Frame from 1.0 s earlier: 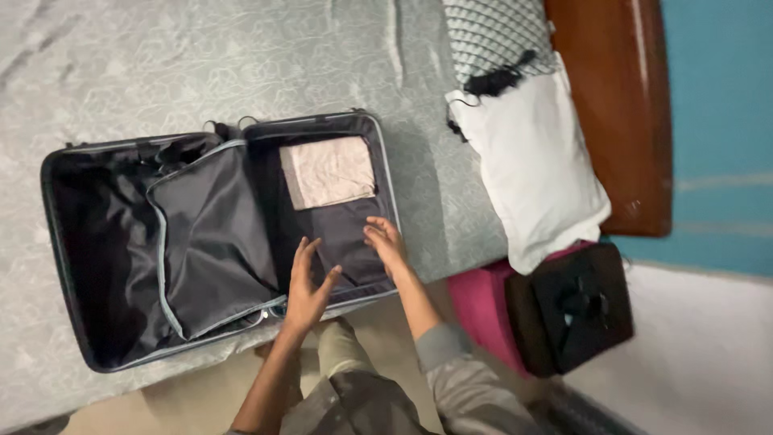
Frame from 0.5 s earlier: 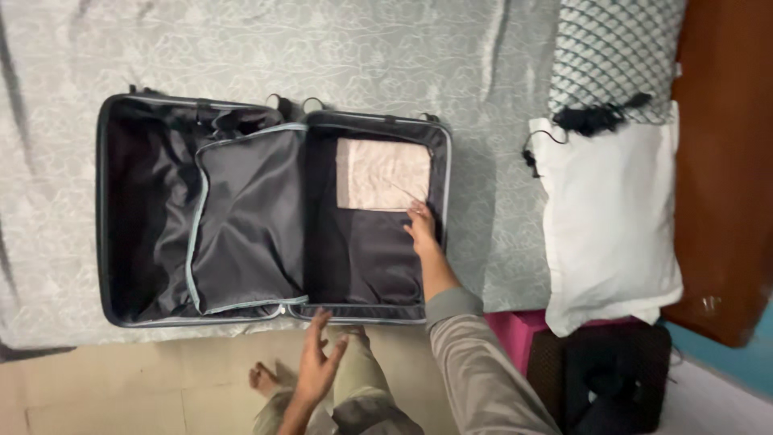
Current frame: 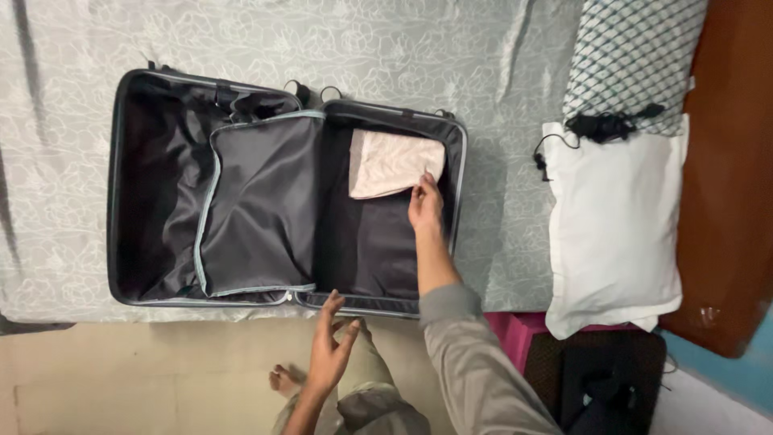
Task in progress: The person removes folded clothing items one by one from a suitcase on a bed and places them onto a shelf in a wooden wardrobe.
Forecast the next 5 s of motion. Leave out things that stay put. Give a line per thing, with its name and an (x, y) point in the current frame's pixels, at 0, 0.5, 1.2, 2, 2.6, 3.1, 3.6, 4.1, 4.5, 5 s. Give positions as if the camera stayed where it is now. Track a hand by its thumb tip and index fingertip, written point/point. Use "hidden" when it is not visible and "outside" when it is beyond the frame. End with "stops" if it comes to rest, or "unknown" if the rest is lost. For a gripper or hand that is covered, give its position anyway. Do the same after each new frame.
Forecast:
folded pale pink patterned cloth: (395, 163) (383, 264) outside outside outside outside outside outside outside outside
left hand: (356, 324)/(339, 296) (340, 361)/(323, 326) outside outside outside outside outside outside outside outside
right hand: (424, 172)/(426, 165) (384, 291)/(386, 289) outside outside outside outside outside outside outside outside

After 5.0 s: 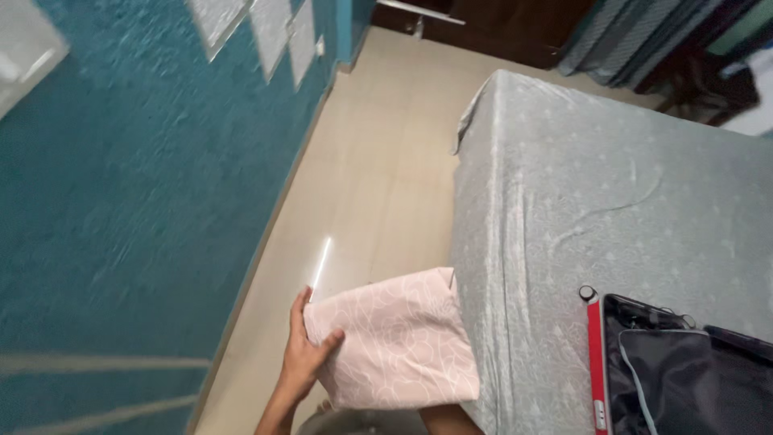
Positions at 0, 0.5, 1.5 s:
folded pale pink patterned cloth: (393, 341) (401, 200) (373, 26)
left hand: (343, 330)/(307, 288) (353, 196)/(346, 177) (348, 15)/outside
right hand: (437, 310)/(409, 289) (485, 168)/(456, 145) (398, 39)/(432, 13)

